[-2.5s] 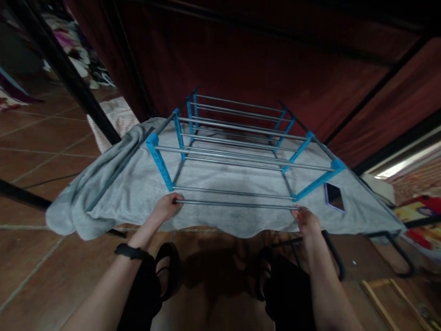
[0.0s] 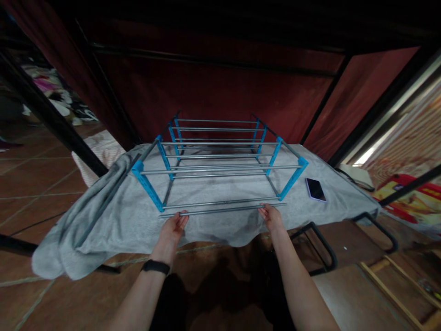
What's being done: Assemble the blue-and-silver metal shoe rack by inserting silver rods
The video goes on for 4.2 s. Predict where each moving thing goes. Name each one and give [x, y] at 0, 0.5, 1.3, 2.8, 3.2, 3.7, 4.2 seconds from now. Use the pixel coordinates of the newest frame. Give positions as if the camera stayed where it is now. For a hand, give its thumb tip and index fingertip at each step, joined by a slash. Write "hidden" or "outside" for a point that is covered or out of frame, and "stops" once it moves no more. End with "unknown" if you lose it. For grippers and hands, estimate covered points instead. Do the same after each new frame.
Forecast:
silver metal rod: [224, 210] [219, 210] [227, 208] [227, 204] [229, 204] [236, 204] [238, 207]
left hand: [180, 217]/[179, 212] [185, 215]/[185, 212] [180, 212]/[184, 209] [179, 212]/[182, 208] [173, 213]/[178, 210] [172, 213]/[173, 210] [179, 212]/[174, 211]
right hand: [263, 204]/[267, 205] [261, 205]/[263, 204] [283, 204]/[278, 201] [279, 192]/[280, 194] [281, 191]/[284, 198] [285, 193]/[285, 197] [289, 199]/[288, 198]

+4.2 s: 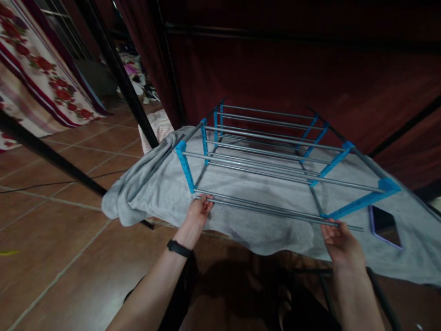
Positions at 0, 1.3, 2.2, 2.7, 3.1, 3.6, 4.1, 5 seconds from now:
silver metal rod: [270, 212] [267, 208] [270, 213] [276, 214] [280, 216] [283, 219] stops
left hand: [207, 197]/[204, 196] [201, 194]/[200, 192] [208, 203]/[207, 195] [211, 205]/[212, 199] [214, 209]/[215, 207] [215, 207]/[220, 210] [217, 208]/[222, 211] [219, 208]/[220, 208]
right hand: [340, 224]/[339, 223] [333, 224]/[331, 219] [332, 226]/[333, 220] [336, 228]/[339, 220] [339, 226]/[341, 221] [343, 232]/[345, 226] [339, 238]/[346, 228] [339, 234]/[344, 225]

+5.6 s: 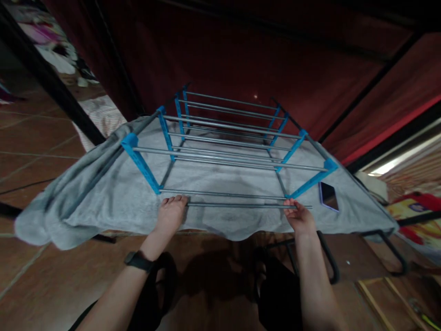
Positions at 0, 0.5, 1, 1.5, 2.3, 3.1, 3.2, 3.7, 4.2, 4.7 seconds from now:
silver metal rod: [238, 206] [233, 205] [232, 206] [232, 204] [228, 207] [227, 204] [227, 205] [230, 204] [227, 202] [225, 199]
left hand: [180, 206]/[186, 204] [193, 207]/[195, 208] [193, 206]/[195, 205] [202, 206]/[197, 205] [203, 208]/[199, 208] [206, 205]/[203, 204] [208, 205]/[205, 206] [210, 206]/[208, 205] [207, 204]/[207, 202] [206, 203]/[205, 201]
right hand: [294, 206]/[296, 201] [289, 202]/[292, 198] [306, 208]/[300, 201] [305, 206]/[304, 203] [295, 204]/[297, 203] [298, 206]/[294, 200] [298, 207]/[295, 200] [299, 205]/[297, 199] [296, 202]/[294, 199] [291, 197]/[292, 196]

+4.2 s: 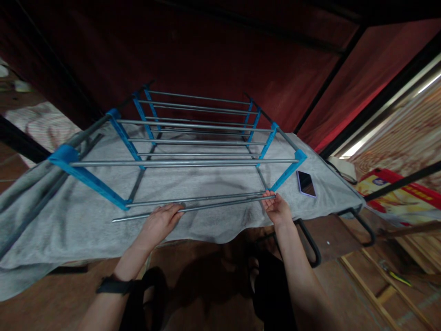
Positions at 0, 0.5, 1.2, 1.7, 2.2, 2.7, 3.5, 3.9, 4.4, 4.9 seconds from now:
silver metal rod: [205, 207] [203, 205] [208, 207] [217, 208] [224, 211] [225, 211] [211, 207] [204, 207] stops
left hand: [183, 214]/[184, 211] [182, 212]/[181, 210] [187, 214]/[190, 210] [188, 220]/[201, 210] [191, 224]/[205, 213] [192, 224]/[204, 214] [192, 216]/[192, 214] [187, 214]/[188, 212] stops
right hand: [275, 195]/[272, 193] [270, 191]/[271, 190] [263, 196]/[264, 193] [259, 199]/[260, 198] [267, 200]/[265, 197] [267, 198]/[268, 197] [263, 198]/[264, 196] [264, 194]/[264, 195] [264, 191]/[265, 194] [260, 193]/[263, 195]

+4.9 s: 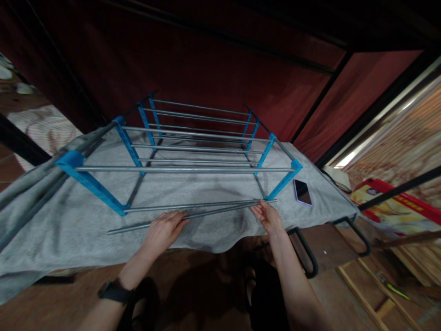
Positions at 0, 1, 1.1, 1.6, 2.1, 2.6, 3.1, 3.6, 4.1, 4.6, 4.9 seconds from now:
silver metal rod: [201, 214] [209, 206] [212, 205] [220, 208] [217, 208] [217, 207] [214, 208] stops
left hand: [187, 221]/[187, 219] [148, 208]/[148, 207] [147, 208]/[145, 205] [146, 207]/[140, 205] [147, 206]/[144, 208] [146, 206]/[144, 209] [147, 207]/[145, 208] [153, 208]/[151, 209] [154, 209]/[151, 206] stops
right hand: [259, 200]/[261, 202] [263, 202]/[266, 202] [264, 203]/[266, 202] [267, 205]/[267, 202] [265, 205]/[266, 203] [262, 205]/[263, 205] [259, 207]/[261, 206] stops

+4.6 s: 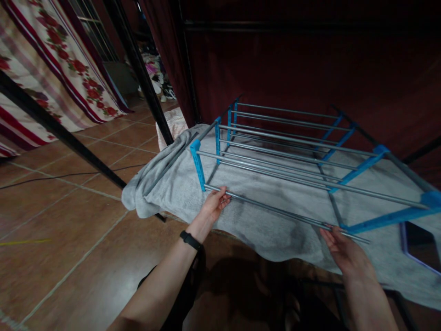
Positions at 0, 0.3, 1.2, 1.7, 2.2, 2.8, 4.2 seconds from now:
silver metal rod: [274, 210] [275, 210] [275, 210] [268, 207] [263, 204] stops
left hand: [226, 189]/[225, 190] [227, 190]/[225, 188] [223, 190]/[223, 188] [219, 190]/[219, 187] [213, 190]/[215, 188] [208, 189]/[212, 187] [207, 189]/[210, 188]
right hand: [331, 231]/[337, 229] [332, 230]/[336, 229] [331, 232]/[338, 230] [334, 227]/[340, 228] [342, 224]/[344, 226] [349, 219]/[352, 229] [339, 221]/[349, 224]

